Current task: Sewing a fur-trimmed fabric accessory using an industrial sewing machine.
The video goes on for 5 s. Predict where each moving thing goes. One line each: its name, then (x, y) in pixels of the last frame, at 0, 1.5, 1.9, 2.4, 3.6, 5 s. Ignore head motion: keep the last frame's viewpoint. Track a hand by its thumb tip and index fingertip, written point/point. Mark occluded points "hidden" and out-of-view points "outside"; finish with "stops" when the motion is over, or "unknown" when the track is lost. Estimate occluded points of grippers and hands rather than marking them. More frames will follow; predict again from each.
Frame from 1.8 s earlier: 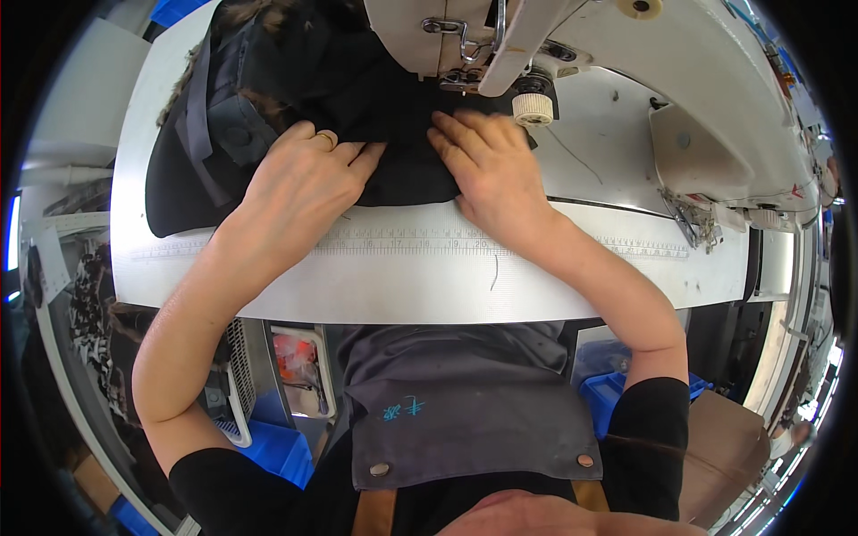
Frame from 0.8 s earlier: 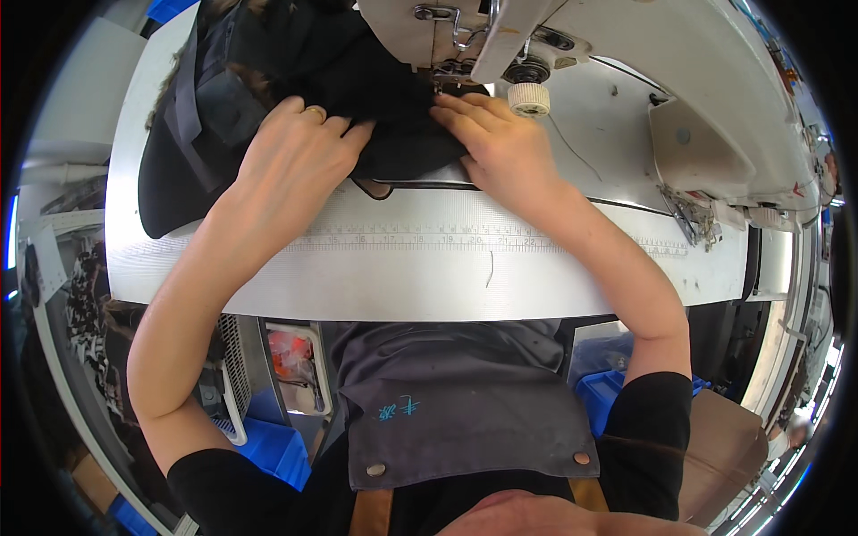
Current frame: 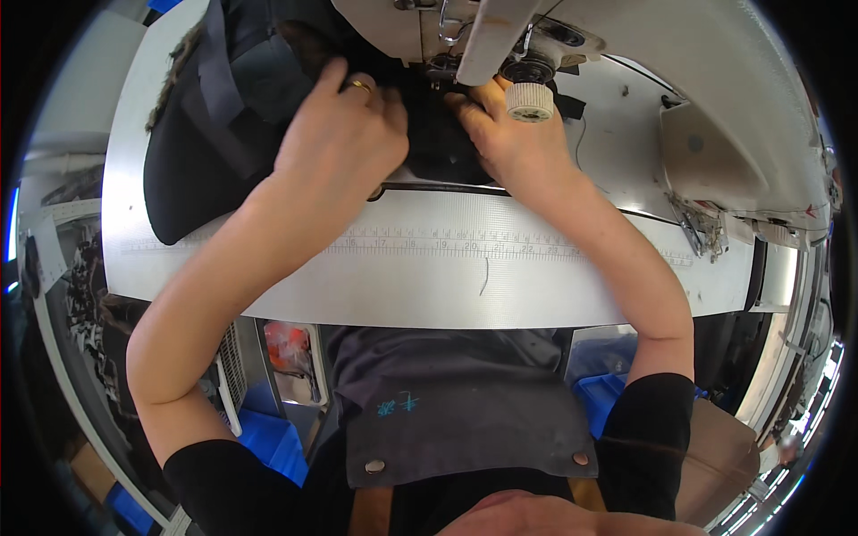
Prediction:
black fur-trimmed fabric piece: (335, 91) (374, 92) (368, 91) (363, 90) (358, 84) (367, 80)
left hand: (365, 132)/(390, 96) (367, 155)/(399, 110) (376, 153)/(402, 112) (385, 151)/(406, 118) (385, 128)/(410, 91) (376, 149)/(408, 108)
right hand: (463, 124)/(463, 118) (460, 160)/(464, 156) (453, 148)/(447, 135) (466, 143)/(426, 106) (469, 139)/(465, 132) (485, 145)/(441, 109)

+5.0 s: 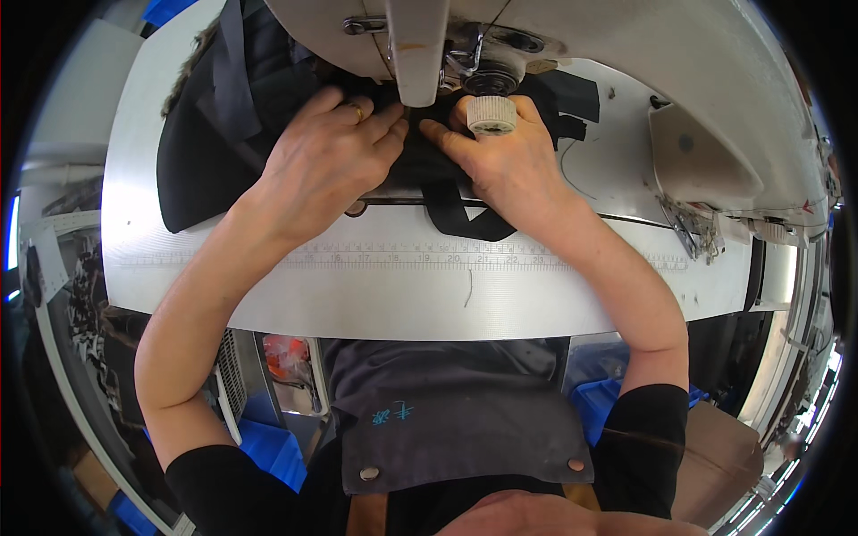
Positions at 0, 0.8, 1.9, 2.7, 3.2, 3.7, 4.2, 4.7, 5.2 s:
black fur-trimmed fabric piece: (349, 96) (336, 100) (334, 93) (354, 91) (360, 98) (371, 87) (352, 135) (350, 121) (339, 120)
left hand: (360, 165)/(390, 123) (367, 146)/(403, 106) (370, 139)/(390, 110) (382, 127)/(374, 92) (388, 133)/(372, 107) (365, 119)/(371, 80) (382, 217)/(396, 185) (318, 191)/(353, 147) (350, 185)/(387, 134)
right hand: (469, 156)/(423, 123) (462, 140)/(456, 135) (456, 124)/(451, 118) (551, 143)/(566, 166) (452, 167)/(447, 112) (453, 112)/(466, 104) (445, 189)/(427, 159) (449, 197)/(446, 187) (445, 194)/(433, 177)

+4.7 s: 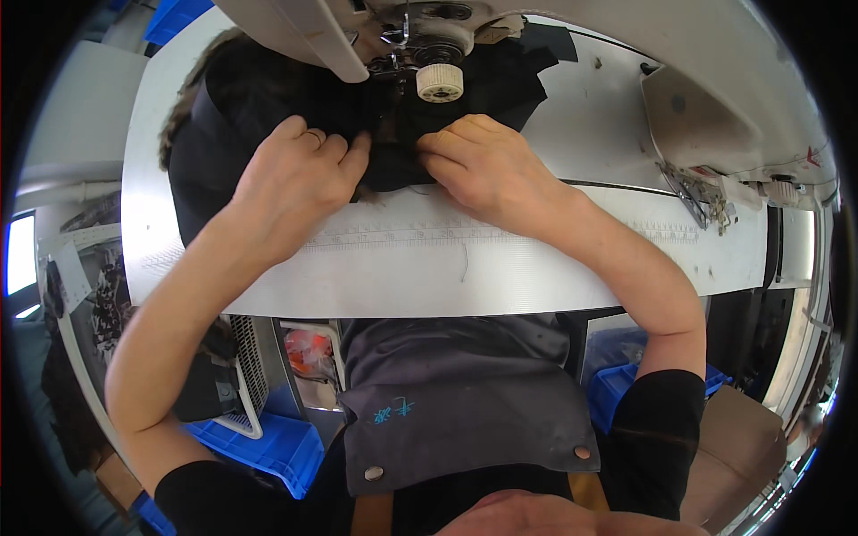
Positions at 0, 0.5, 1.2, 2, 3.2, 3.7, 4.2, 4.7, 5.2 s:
black fur-trimmed fabric piece: (342, 114) (332, 114) (327, 114) (321, 119) (322, 113) (322, 109) (323, 103) stops
left hand: (318, 181)/(348, 138) (347, 173)/(377, 123) (355, 162)/(379, 116) (360, 158)/(383, 106) (360, 143)/(379, 102) (361, 139)/(378, 101) (357, 151)/(384, 95) (354, 149)/(385, 106) (361, 132)/(381, 97)
right hand: (442, 177)/(438, 168) (439, 175)/(425, 159) (398, 195)/(415, 132) (444, 147)/(417, 116) (451, 142)/(423, 112) (455, 139)/(423, 110) (456, 134)/(431, 112) (465, 132)/(421, 101) (450, 125)/(444, 118)

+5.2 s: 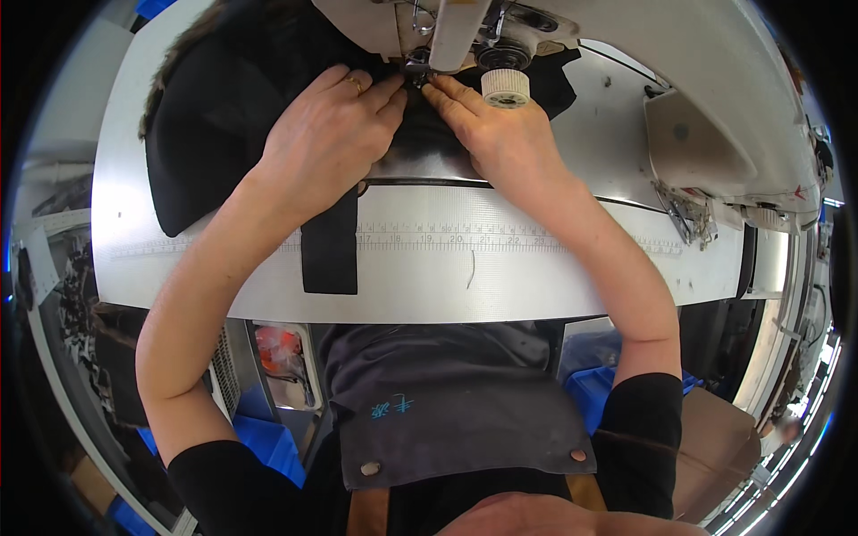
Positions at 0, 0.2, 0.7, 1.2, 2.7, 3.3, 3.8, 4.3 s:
black fur-trimmed fabric piece: (326, 87) (328, 86) (344, 93) (350, 145) (330, 137) (339, 141) (337, 138) (337, 126)
left hand: (367, 124)/(392, 88) (368, 124)/(394, 87) (339, 129)/(365, 80) (368, 227)/(409, 159) (334, 179)/(395, 99) (334, 183)/(403, 102) (345, 181)/(396, 104) (345, 174)/(410, 92)
right hand: (459, 126)/(454, 117) (459, 124)/(452, 114) (441, 161)/(445, 131) (440, 206)/(436, 192) (452, 178)/(417, 150) (452, 140)/(436, 122) (465, 145)/(433, 116) (452, 131)/(453, 125)

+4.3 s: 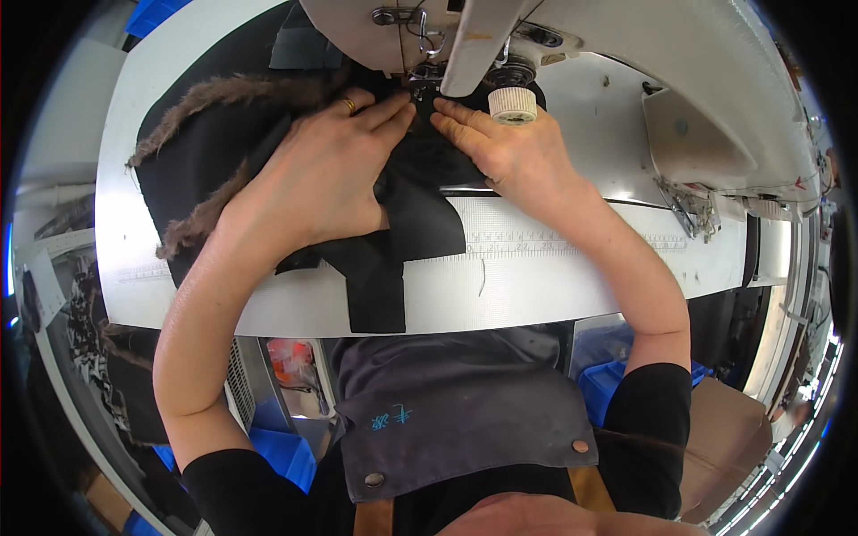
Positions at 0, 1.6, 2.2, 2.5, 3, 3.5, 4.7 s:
black fur-trimmed fabric piece: (342, 141) (341, 134) (341, 147) (340, 145) (336, 136) (349, 160) (355, 168)
left hand: (352, 188)/(412, 103) (377, 184)/(404, 115) (373, 184)/(406, 118) (375, 179)/(405, 114) (369, 182)/(376, 120) (366, 207)/(376, 165) (394, 222)/(415, 192)
right hand: (456, 140)/(457, 134) (460, 141)/(439, 125) (460, 148)/(440, 132) (460, 146)/(440, 130) (458, 175)/(439, 148) (494, 165)/(475, 112) (478, 242)/(477, 167)

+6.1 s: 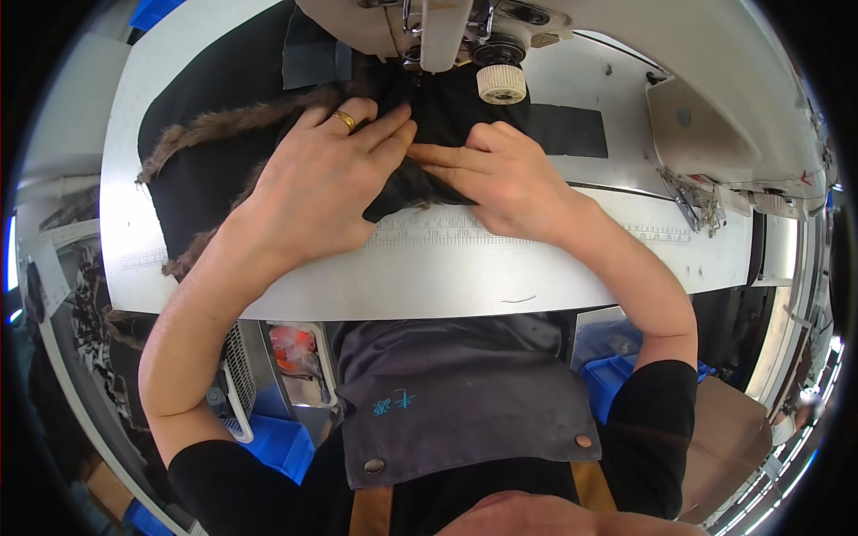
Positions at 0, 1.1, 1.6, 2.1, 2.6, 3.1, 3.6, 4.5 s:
black fur-trimmed fabric piece: (328, 134) (330, 131) (328, 127) (323, 118) (326, 115) stops
left hand: (352, 192)/(399, 120) (364, 189)/(398, 127) (366, 188)/(400, 122) (356, 179)/(399, 93) (361, 173)/(394, 99) (367, 162)/(400, 91) (361, 165)/(401, 106) (379, 178)/(394, 112)
right hand: (459, 198)/(425, 164) (486, 151)/(430, 110) (474, 148)/(420, 104) (458, 150)/(423, 117) (477, 149)/(434, 118) (466, 144)/(442, 112) (471, 147)/(431, 121) (466, 149)/(437, 126)

